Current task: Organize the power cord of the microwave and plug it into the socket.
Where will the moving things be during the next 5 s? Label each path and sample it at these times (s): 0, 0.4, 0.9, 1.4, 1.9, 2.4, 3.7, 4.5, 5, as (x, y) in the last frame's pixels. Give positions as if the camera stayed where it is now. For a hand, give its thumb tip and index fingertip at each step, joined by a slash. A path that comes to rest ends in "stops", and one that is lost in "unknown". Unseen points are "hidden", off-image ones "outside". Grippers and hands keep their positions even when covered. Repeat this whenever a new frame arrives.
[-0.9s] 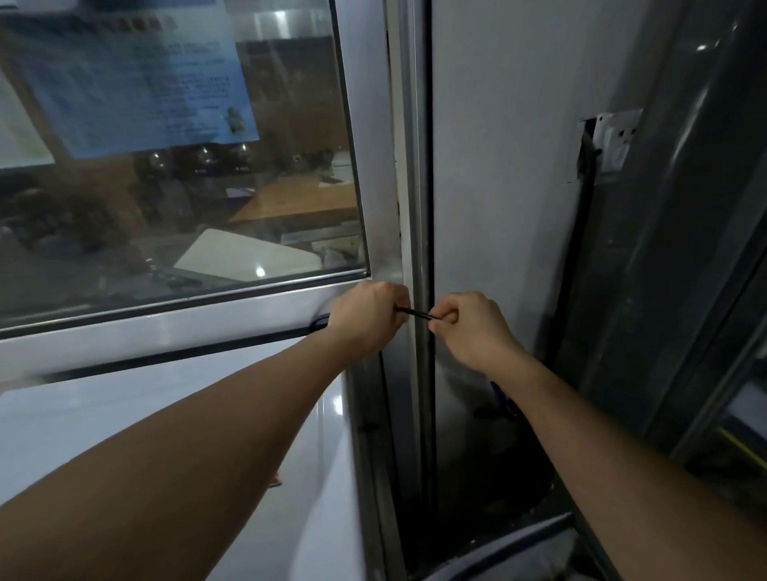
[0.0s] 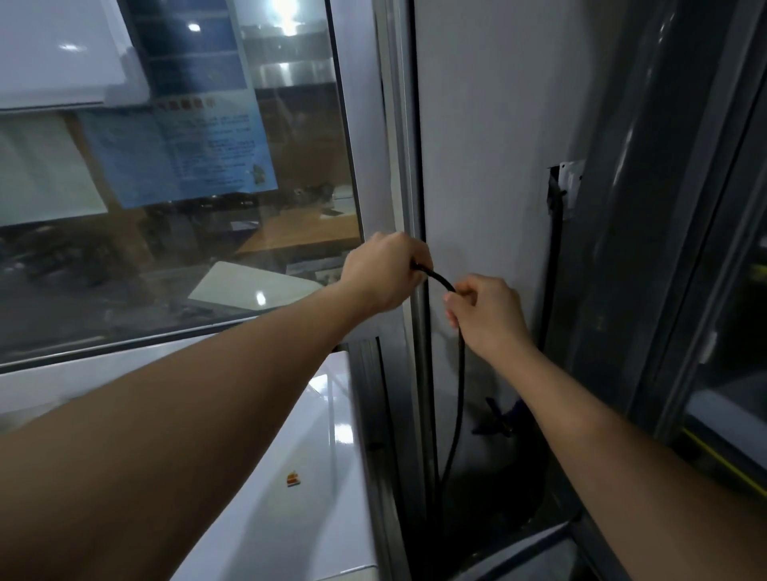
black power cord: (446, 284) (462, 253) (509, 216) (484, 167) (501, 71) outside (602, 115) (476, 261) (409, 294)
left hand: (421, 267)/(429, 265) (376, 220)/(382, 223) (442, 175)/(442, 188) (390, 160)/(398, 176) (373, 202)/(374, 158) (509, 352)/(509, 315) (419, 260)/(415, 258) (388, 300)/(392, 297) (366, 313)/(367, 312)
right hand: (445, 288)/(443, 300) (500, 323)/(508, 344) (511, 265)/(511, 279) (547, 240)/(563, 268) (630, 127)/(630, 155) (612, 19)/(593, 37) (682, 161)/(668, 157) (528, 253)/(520, 254) (447, 290)/(442, 301)

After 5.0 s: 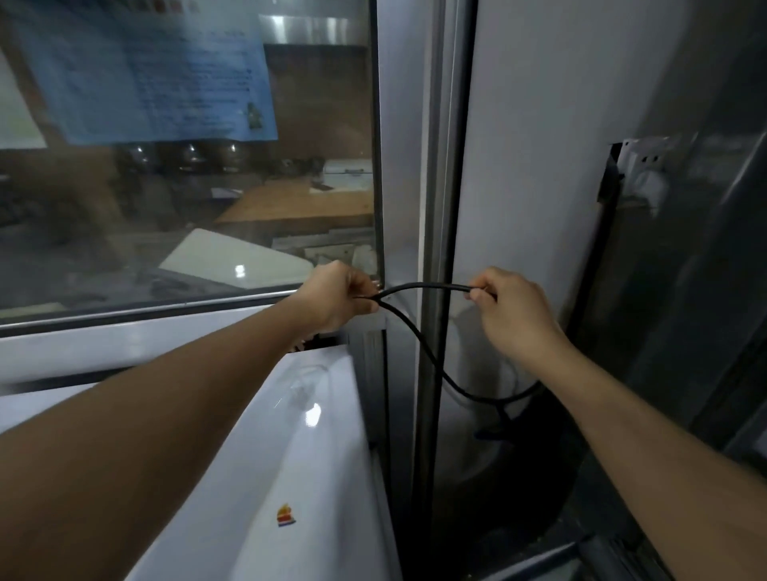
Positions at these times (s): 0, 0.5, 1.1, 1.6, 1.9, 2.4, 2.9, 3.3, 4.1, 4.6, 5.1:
black power cord: (431, 285) (402, 304) (388, 306) (373, 308) (366, 329) (372, 325) (364, 331) (364, 333) (369, 341) stops
left hand: (377, 304)/(378, 303) (372, 308)/(373, 306) (328, 320)/(331, 311) (308, 326)/(310, 305) (302, 335)/(307, 320) (301, 336)/(305, 320) (296, 339)/(301, 322) (293, 341)/(299, 324) (291, 342)/(296, 323) (283, 346)/(283, 335) (282, 350)/(290, 331)
right hand: (479, 283)/(470, 296) (383, 339)/(427, 318) (400, 324)/(411, 345) (385, 338)/(392, 355) (386, 371)/(391, 381) (389, 362)/(387, 381) (371, 398)/(364, 390) (376, 408)/(368, 391) (380, 402)/(391, 370) (377, 392)/(389, 357) (379, 395)/(391, 353)

